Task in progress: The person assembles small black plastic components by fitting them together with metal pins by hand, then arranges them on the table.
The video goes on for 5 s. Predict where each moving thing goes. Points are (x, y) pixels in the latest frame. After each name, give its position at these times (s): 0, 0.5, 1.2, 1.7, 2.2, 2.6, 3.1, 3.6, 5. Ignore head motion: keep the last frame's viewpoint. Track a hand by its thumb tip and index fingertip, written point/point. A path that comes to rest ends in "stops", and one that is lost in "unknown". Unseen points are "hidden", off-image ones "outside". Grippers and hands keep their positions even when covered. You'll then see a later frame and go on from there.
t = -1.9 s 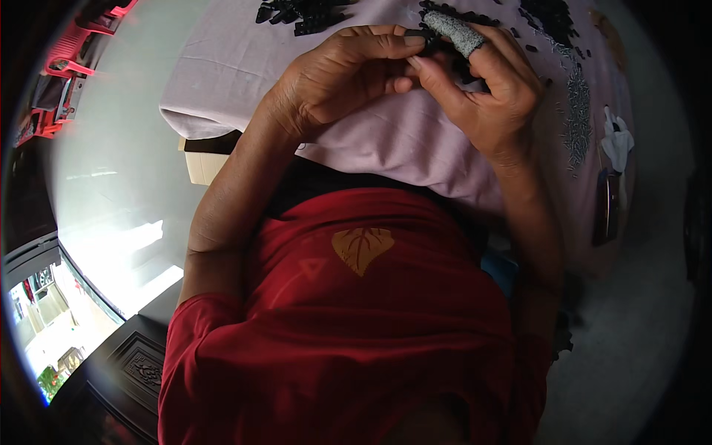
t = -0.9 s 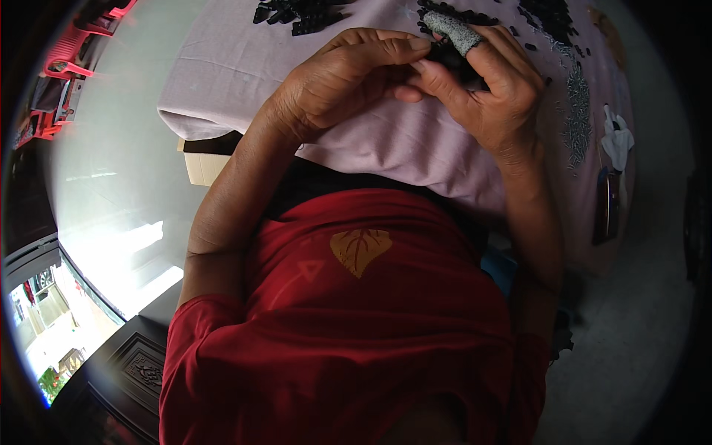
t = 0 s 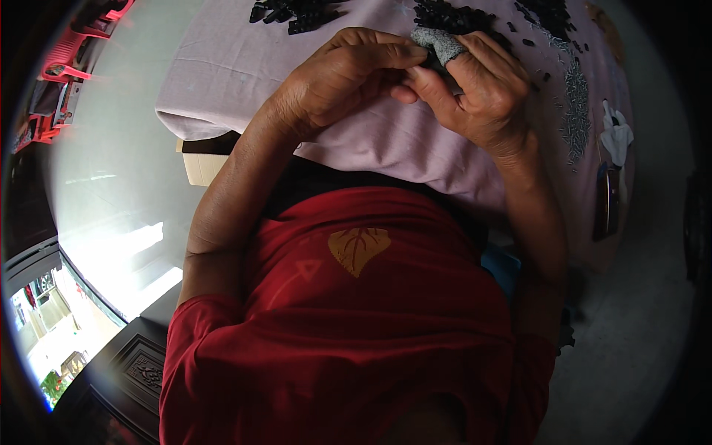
black plastic component: (429, 56) (434, 51) (433, 52) (272, 14) hidden hidden hidden hidden hidden
black plastic component: hidden hidden hidden hidden hidden hidden hidden (431, 35) (463, 61)
left hand: (410, 50)/(430, 59) (394, 27)/(433, 48) (419, 46)/(436, 57) (298, 14)/outside (442, 57)/(443, 39) (423, 54)/(426, 36) (417, 39)/(415, 28) (423, 47)/(422, 41) (455, 54)/(454, 71)
right hand: (414, 66)/(441, 58) (421, 60)/(433, 33) (410, 69)/(427, 38) (457, 55)/(485, 63) (490, 40)/(511, 57) (500, 79)/(528, 94) (522, 88)/(546, 102) (521, 110)/(542, 117) (493, 81)/(483, 58)

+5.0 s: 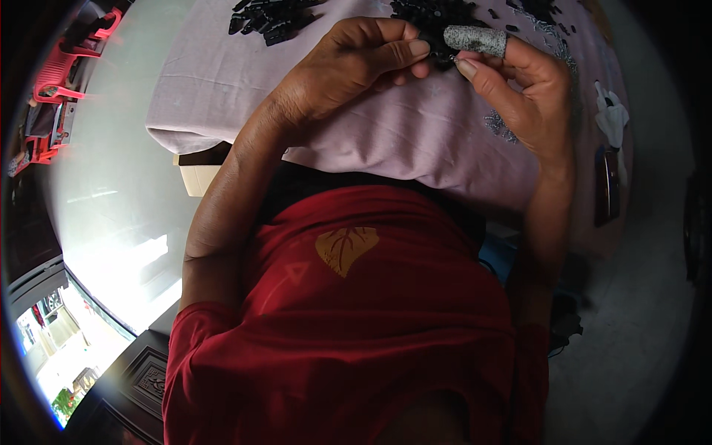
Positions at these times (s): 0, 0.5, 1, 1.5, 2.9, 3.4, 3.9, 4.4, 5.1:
black plastic component: (441, 52) (452, 59) (424, 31) (374, 8) (412, 15) (413, 26) (415, 20) (419, 26) (415, 21)
left hand: (430, 45)/(432, 63) (445, 54)/(444, 72) (407, 33)/(419, 47) outside (393, 12)/(404, 24) (396, 22)/(405, 39) (395, 15)/(405, 33) (395, 16)/(405, 38) (397, 14)/(408, 44)
right hand: (474, 70)/(461, 47) (473, 66)/(467, 54) (454, 32)/(439, 23) (435, 44)/(446, 39) (434, 9)/outside (477, 41)/(465, 16) (434, 23)/(419, 6) (451, 27)/(434, 10) (449, 25)/(432, 10)

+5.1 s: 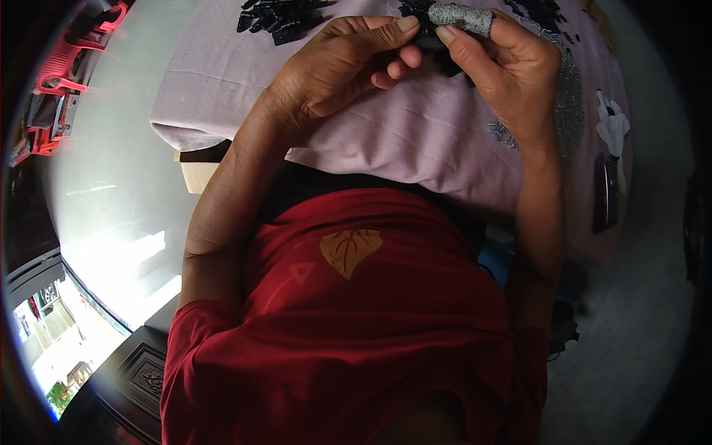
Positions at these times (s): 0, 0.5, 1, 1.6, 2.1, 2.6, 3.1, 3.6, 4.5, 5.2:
black plastic component: (426, 27) (427, 29) (428, 22) (425, 19) (431, 22) (435, 32) (436, 34) (434, 42) (433, 47) (439, 35)
left hand: (409, 19)/(418, 49) (412, 22)/(422, 48) (400, 13)/(409, 42) (404, 12)/(413, 42) (411, 12)/(428, 35) (416, 23)/(431, 40) (415, 29)/(433, 43) (418, 38)/(434, 60) (414, 40)/(432, 62) (411, 24)/(436, 45)
right hand: (460, 32)/(444, 17) (476, 42)/(474, 34) (452, 28)/(439, 9) (439, 31)/(435, 10) (423, 39)/outside (416, 50)/(424, 15) (418, 51)/(428, 12) (419, 55)/(422, 27) (421, 54)/(423, 28) (434, 40)/(429, 11)

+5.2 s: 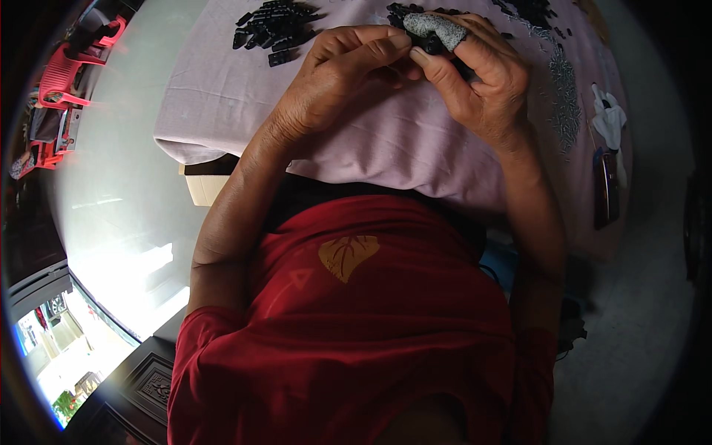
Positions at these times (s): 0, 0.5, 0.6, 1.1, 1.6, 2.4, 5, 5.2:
black plastic component: (424, 43) (415, 43) (375, 24) (284, 32) hidden hidden hidden hidden
left hand: (396, 35)/(423, 53) (398, 40)/(415, 47) (360, 28)/(372, 36) (298, 28)/(294, 12) (412, 85)/(417, 68) (427, 165)/(424, 108) (203, 96)/(196, 77) (206, 93)/(200, 74)
right hand: (420, 49)/(413, 21) (412, 63)/(416, 29) (420, 53)/(434, 40) (445, 51)/(466, 59) (472, 63)/(495, 71) (491, 123)/(519, 126) (605, 212)/(612, 212) (492, 140)/(497, 136)

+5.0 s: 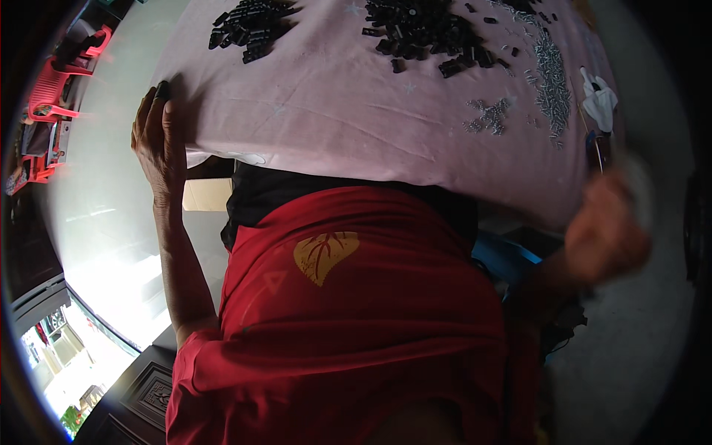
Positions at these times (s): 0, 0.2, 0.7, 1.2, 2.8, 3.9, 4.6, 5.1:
black plastic component: (453, 68) (453, 68) (453, 68) (433, 53) (425, 21) (423, 25) (384, 3) (404, 18)
left hand: (168, 107)/(163, 88) (170, 103)/(165, 84) (397, 69)/(395, 57) (410, 64)/(409, 50) (395, 17)/(400, 22) (403, 24)/(418, 34) outside/(381, 4) (386, 15)/(398, 16)
right hand: (602, 199)/(611, 198) (471, 126)/(476, 121) (473, 85)/(481, 90) (460, 57)/(463, 73) (452, 29)/(449, 30) (440, 26)/(436, 38) (411, 61)/(430, 54) (434, 28)/(432, 24)

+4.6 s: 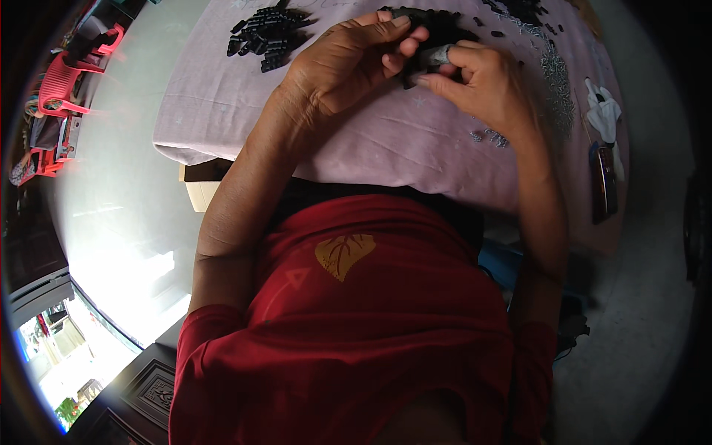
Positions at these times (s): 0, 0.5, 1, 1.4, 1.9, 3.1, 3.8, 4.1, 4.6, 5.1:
black plastic component: (415, 26) (431, 41) (436, 47) (440, 43) (445, 51) (439, 51) (439, 42) (437, 43) (445, 43) (444, 45)
left hand: (397, 18)/(408, 23) (412, 34)/(422, 35) (422, 44)/(435, 44) (420, 40)/(428, 42) (425, 46)/(433, 48) (422, 48)/(430, 48) (422, 38)/(435, 42) (422, 39)/(434, 40) (426, 39)/(440, 42) (428, 43)/(441, 43)
right hand: (431, 76)/(448, 70) (454, 47)/(451, 43) (446, 49)/(452, 53) (465, 45)/(457, 36) (463, 52)/(453, 42) (450, 48)/(444, 44) (460, 43)/(452, 37) (451, 40)/(445, 36) (469, 45)/(461, 42) (461, 44)/(454, 38)

